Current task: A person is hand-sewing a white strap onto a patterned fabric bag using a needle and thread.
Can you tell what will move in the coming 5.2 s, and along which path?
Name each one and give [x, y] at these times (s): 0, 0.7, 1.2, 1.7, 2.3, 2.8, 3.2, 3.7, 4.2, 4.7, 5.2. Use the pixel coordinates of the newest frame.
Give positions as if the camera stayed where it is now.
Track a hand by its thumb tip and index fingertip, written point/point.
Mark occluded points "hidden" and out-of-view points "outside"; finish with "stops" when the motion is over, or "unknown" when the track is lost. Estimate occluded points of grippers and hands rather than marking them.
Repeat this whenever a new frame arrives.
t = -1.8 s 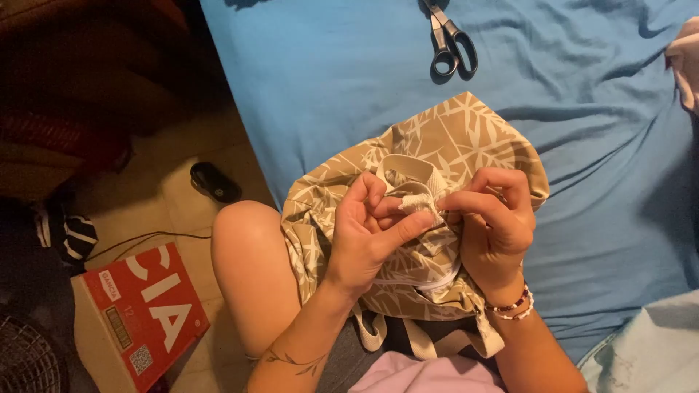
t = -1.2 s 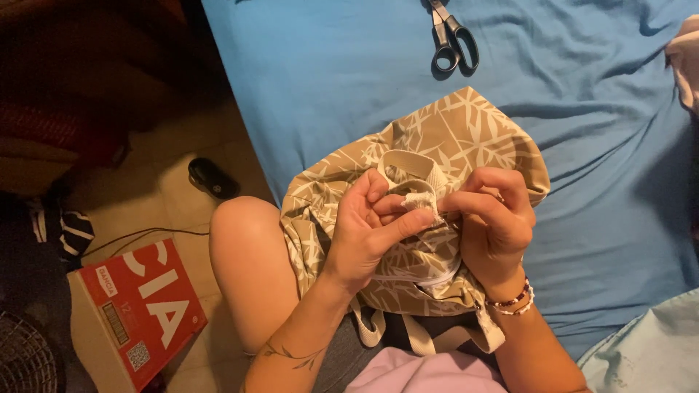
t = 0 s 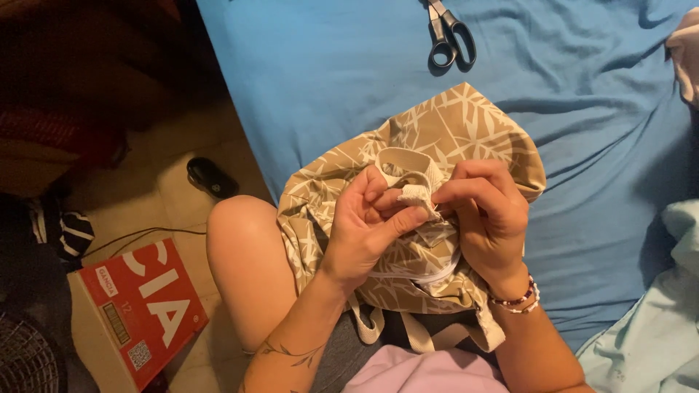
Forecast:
tan leaf-patterned bag with white straps: [415, 202] [412, 203] [417, 217] [425, 225] [413, 219] [412, 221] [407, 221] [412, 216] [409, 213] stops
sewing needle with white thread: [436, 205] [433, 198] [537, 213] outside [446, 224] [493, 233] [499, 181] [461, 214] [440, 213] stops
left hand: [426, 210]/[374, 199] [426, 209]/[375, 197] [423, 216]/[368, 211] [420, 215]/[388, 212] [412, 207]/[387, 199] [445, 235]/[402, 187] [434, 219]/[398, 193] [424, 219]/[400, 193] [422, 217]/[397, 189] stops
right hand: [453, 182]/[437, 198] [445, 199]/[451, 190] [609, 225]/[610, 226] outside [454, 224]/[450, 219] [496, 255]/[490, 237] [506, 179]/[503, 147] [508, 210]/[474, 202] [491, 196]/[454, 205] [499, 199]/[452, 208] [481, 195]/[449, 204]

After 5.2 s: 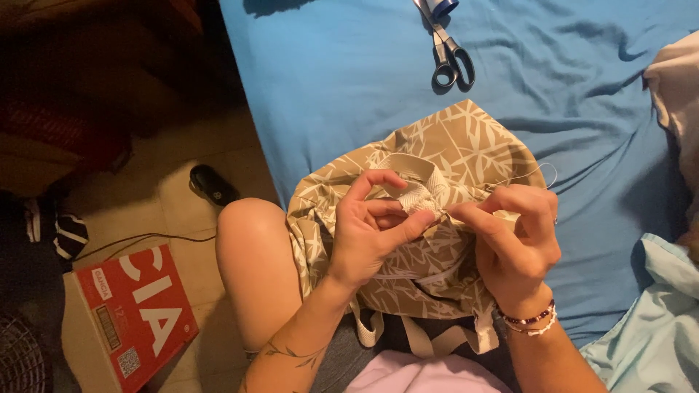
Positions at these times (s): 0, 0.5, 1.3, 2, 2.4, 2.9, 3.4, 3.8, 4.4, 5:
tan leaf-patterned bag with white straps: [417, 213] [419, 214] [420, 211] [434, 201] [436, 201] [430, 205] stops
sewing needle with white thread: [444, 213] [439, 213] [436, 220] [471, 251] [474, 247] [468, 241] [463, 239] stops
left hand: [430, 217]/[407, 191] [430, 218]/[403, 191] [437, 216]/[405, 154] [476, 293]/[491, 303] [475, 306]/[462, 298] [448, 278]/[421, 259] [451, 260]/[432, 235] [450, 260]/[434, 236] [451, 259]/[423, 243] [450, 258]/[415, 246]
right hand: [484, 198]/[455, 205] [466, 210]/[446, 206] [435, 232]/[440, 237] [475, 271]/[477, 254] [478, 253]/[479, 244] [476, 244]/[475, 249] [473, 242]/[470, 245] stops

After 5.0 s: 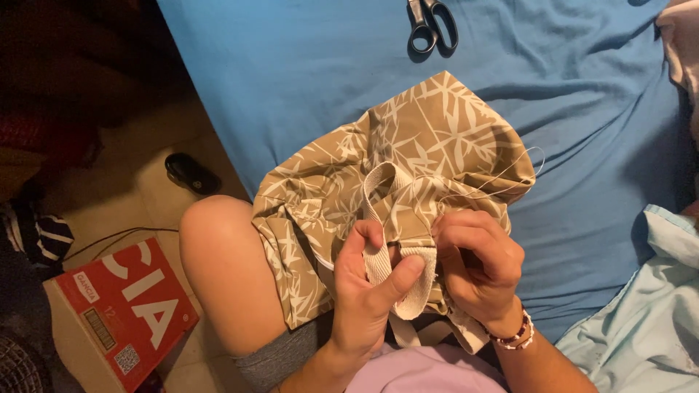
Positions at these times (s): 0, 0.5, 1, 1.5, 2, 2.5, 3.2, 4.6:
tan leaf-patterned bag with white straps: [395, 198] [394, 198] [394, 197] [394, 197] [393, 201] [389, 206] stops
sewing needle with white thread: [435, 235] [434, 235] [434, 236] [435, 246] [450, 266] [436, 265] [431, 261] [428, 265]
left hand: [418, 262]/[381, 248] [417, 260]/[376, 253] [418, 261]/[375, 254] [416, 259]/[371, 253] [407, 264]/[364, 258] [416, 281]/[371, 256] [415, 283]/[371, 253] [410, 283]/[376, 240]
right hand: [444, 235]/[441, 241] [447, 235]/[440, 240] [449, 237]/[441, 243] [442, 254]/[453, 254] [486, 296]/[490, 286] [471, 281]/[445, 263] [450, 268]/[433, 269] [438, 282]/[435, 286]

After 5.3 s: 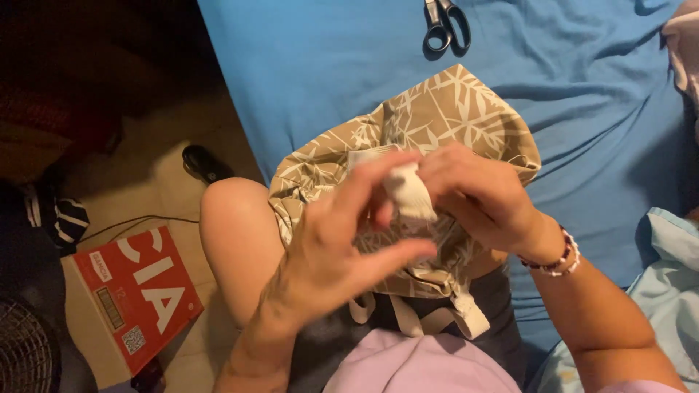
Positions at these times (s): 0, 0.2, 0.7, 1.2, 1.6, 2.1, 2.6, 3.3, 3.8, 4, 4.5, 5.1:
sewing needle with white thread: [421, 175] [428, 175] [420, 164] [424, 168] [425, 170] [426, 174] [430, 176] [431, 178] [432, 182] [433, 185] [434, 187] [431, 181]
left hand: [435, 256]/[411, 161] [421, 202]/[404, 125] [411, 181]/[391, 128] [414, 184]/[385, 147] [415, 185]/[386, 151] [417, 188]/[389, 154] [420, 195]/[395, 155] [422, 196]/[397, 154] [421, 200]/[395, 156] [421, 202]/[395, 159] [423, 202]/[394, 157] [412, 186]/[383, 149]
right hand: [438, 196]/[428, 202] [427, 174]/[426, 181] [429, 154]/[425, 168] [437, 151]/[427, 172] [434, 149]/[429, 173] [447, 158]/[431, 174] [449, 167]/[433, 182] [448, 168]/[432, 182] [454, 184]/[433, 184] [450, 182]/[434, 187] [450, 183]/[435, 190] [444, 182]/[474, 177]

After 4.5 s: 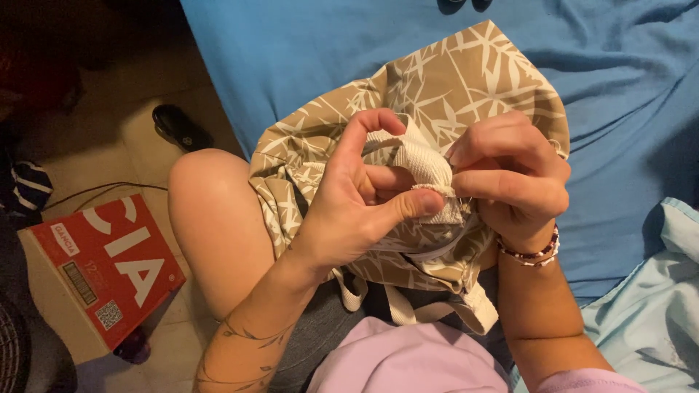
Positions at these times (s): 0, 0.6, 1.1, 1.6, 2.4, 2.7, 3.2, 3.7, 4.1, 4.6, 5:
tan leaf-patterned bag with white straps: [413, 162] [411, 162] [415, 175] [425, 202] [422, 205] [419, 203] [418, 202] [422, 201] [422, 202] [437, 223] [437, 223]
sewing needle with white thread: [453, 181] [449, 174] [477, 232] [582, 221] [468, 283] [501, 316] outside outside [578, 160] [572, 342] [605, 164]
left hand: [438, 201]/[403, 140] [427, 180]/[389, 128] [409, 165]/[361, 127] [391, 158]/[337, 146] [393, 168]/[338, 152] [382, 156]/[327, 145] [385, 156]/[328, 145] [362, 141]/[306, 132] [392, 150]/[376, 110] [340, 281]/[348, 307] outside
right hand: [476, 179]/[452, 183] [465, 175]/[506, 172] [575, 268]/[543, 284] [584, 230]/[604, 212] [489, 276]/[480, 292] outside/[569, 380] outside outside [611, 158]/[587, 157] [658, 372]/[631, 371] [698, 143]/[681, 145]

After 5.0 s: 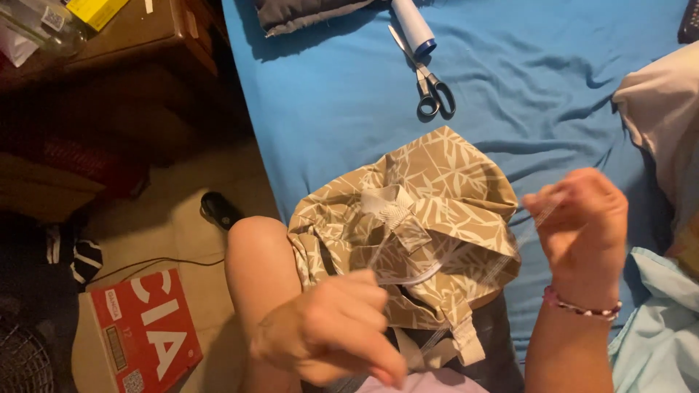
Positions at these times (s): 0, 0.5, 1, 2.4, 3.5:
tan leaf-patterned bag with white straps: [410, 231] [404, 226] [397, 221] stops
sewing needle with white thread: [526, 203] [501, 215] [434, 222] [422, 226] [412, 219]
left hand: [380, 377]/[394, 382] [367, 226]/[374, 236] [389, 213]/[390, 216] [391, 223]/[391, 217] [394, 224]/[393, 205]
right hand: [571, 186]/[565, 188] [558, 206]/[552, 197] [442, 224]/[445, 218] [431, 234]/[464, 238] [422, 222]/[425, 225]

